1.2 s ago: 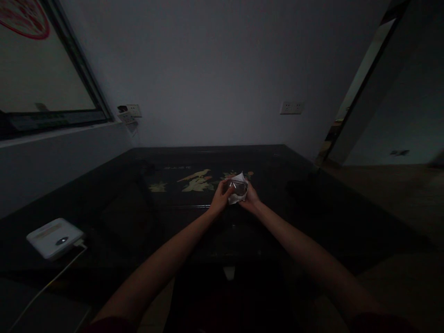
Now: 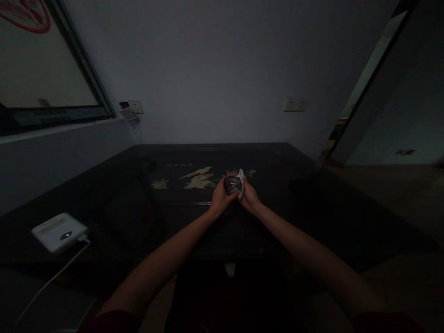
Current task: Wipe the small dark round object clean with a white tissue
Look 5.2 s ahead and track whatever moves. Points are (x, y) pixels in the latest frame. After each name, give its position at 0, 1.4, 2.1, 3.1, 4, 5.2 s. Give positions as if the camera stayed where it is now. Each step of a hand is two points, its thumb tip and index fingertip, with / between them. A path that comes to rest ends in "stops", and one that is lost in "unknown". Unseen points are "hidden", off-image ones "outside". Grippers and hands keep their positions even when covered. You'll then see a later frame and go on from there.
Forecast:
left hand: (239, 193)/(228, 177) (240, 184)/(238, 184) stops

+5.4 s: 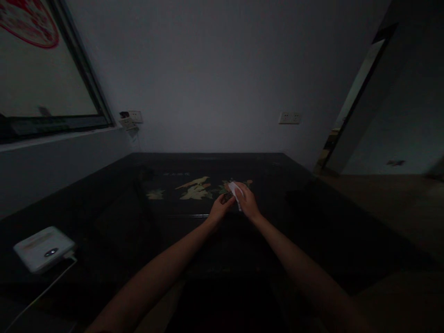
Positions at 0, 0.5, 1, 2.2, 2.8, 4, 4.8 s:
right hand: (236, 189)/(231, 185) (242, 183)/(233, 184) (235, 188)/(230, 184) (240, 184)/(234, 184) (240, 183)/(233, 184) (242, 183)/(236, 184) (243, 182)/(237, 184)

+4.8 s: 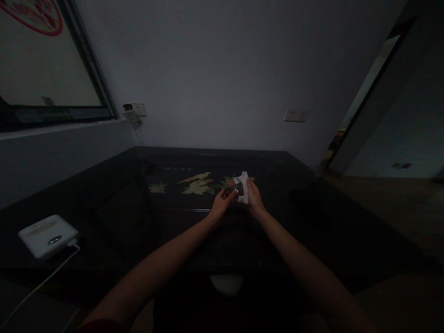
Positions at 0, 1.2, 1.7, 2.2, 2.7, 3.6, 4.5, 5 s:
right hand: (247, 178)/(241, 180) (248, 179)/(239, 178) (244, 179)/(238, 180) (247, 181)/(239, 183) (247, 182)/(242, 182) (237, 183)/(236, 179) (245, 181)/(239, 181) (239, 186)/(234, 179)

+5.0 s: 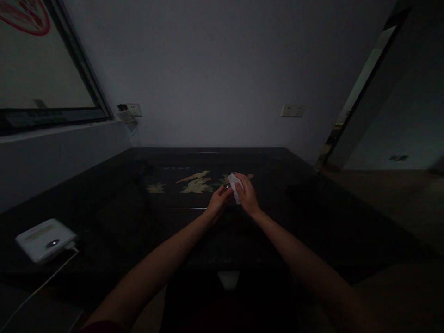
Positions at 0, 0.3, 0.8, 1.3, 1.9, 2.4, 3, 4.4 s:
right hand: (236, 183)/(232, 176) (242, 176)/(236, 178) (240, 178)/(235, 177) (244, 176)/(237, 177) (243, 177)/(235, 175) (245, 176)/(239, 178) (236, 182)/(232, 178) (244, 177)/(238, 181)

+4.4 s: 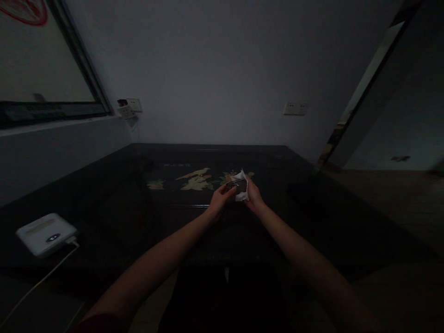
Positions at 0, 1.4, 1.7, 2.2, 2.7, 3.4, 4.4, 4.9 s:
small dark round glass cup: (236, 187) (230, 188) (231, 188) (235, 187) (231, 188) (230, 188) (230, 186) (225, 185)
left hand: (237, 188)/(236, 183) (237, 188)/(235, 184) (237, 189)/(236, 185) (236, 188)/(236, 185) (237, 189)/(236, 185) (236, 188)/(235, 185) (223, 179)/(227, 181) (216, 178)/(222, 179)
right hand: (245, 174)/(239, 179) (239, 178)/(236, 177) (240, 177)/(236, 177) (245, 175)/(239, 179) (240, 177)/(236, 177) (237, 181)/(233, 176) (238, 177)/(235, 181) (243, 177)/(241, 180)

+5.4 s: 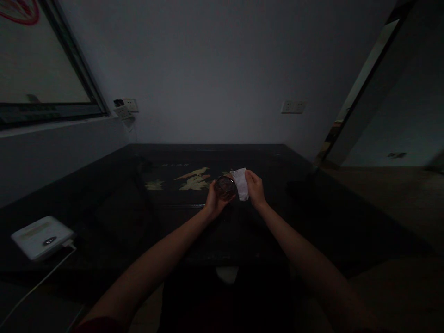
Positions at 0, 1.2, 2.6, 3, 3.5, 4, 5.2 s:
small dark round glass cup: (225, 187) (217, 185) hidden (220, 187) (214, 183) hidden (215, 188)
white tissue: (241, 184) (220, 189) (219, 190) (227, 184) (226, 184) (220, 190) (217, 192)
left hand: (216, 180)/(226, 181) (209, 176)/(219, 177) (213, 180)/(223, 178) (215, 180)/(222, 179) (207, 176)/(214, 174) (215, 183)/(224, 181) (210, 180)/(220, 181)
right hand: (245, 172)/(241, 177) (216, 204)/(214, 181) (221, 201)/(210, 186) (226, 189)/(218, 176) (227, 192)/(218, 179) (218, 200)/(209, 187) (217, 202)/(207, 189)

